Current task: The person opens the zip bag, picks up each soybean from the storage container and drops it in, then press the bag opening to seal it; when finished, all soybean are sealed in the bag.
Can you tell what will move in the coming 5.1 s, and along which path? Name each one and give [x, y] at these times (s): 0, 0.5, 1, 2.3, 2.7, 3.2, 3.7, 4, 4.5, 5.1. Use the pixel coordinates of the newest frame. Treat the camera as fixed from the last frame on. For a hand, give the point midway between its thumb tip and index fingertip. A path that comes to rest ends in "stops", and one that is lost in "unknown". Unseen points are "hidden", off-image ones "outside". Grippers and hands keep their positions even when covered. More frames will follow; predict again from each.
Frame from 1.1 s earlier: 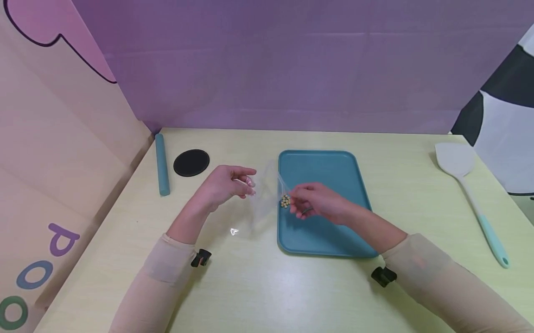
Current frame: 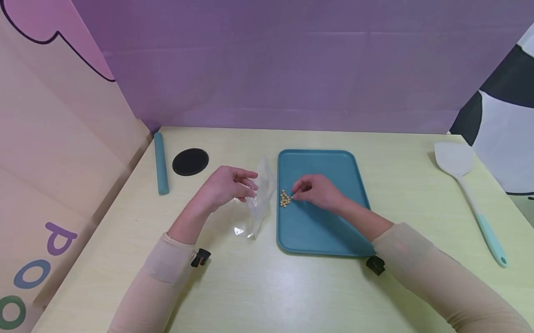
small yellow soybean: [292, 197] [292, 198] [292, 197] [270, 181] [271, 188] hidden hidden hidden hidden hidden
right hand: [302, 195] [301, 196] [302, 198] [280, 182] [282, 188] [284, 189] [294, 186] [295, 196] [298, 200] [297, 202]

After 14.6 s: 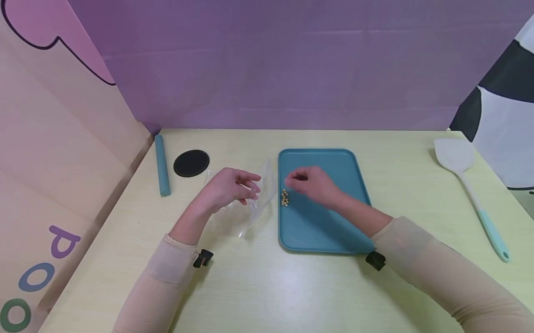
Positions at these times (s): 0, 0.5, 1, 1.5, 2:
small yellow soybean: [285, 181] [272, 182] [272, 188] hidden hidden
right hand: [295, 183] [283, 184] [283, 188] [291, 185] [293, 193]

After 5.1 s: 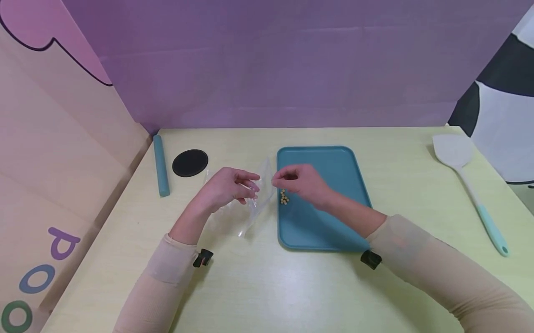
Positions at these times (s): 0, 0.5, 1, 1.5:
right hand: [283, 182] [282, 186] [285, 183] [293, 192]

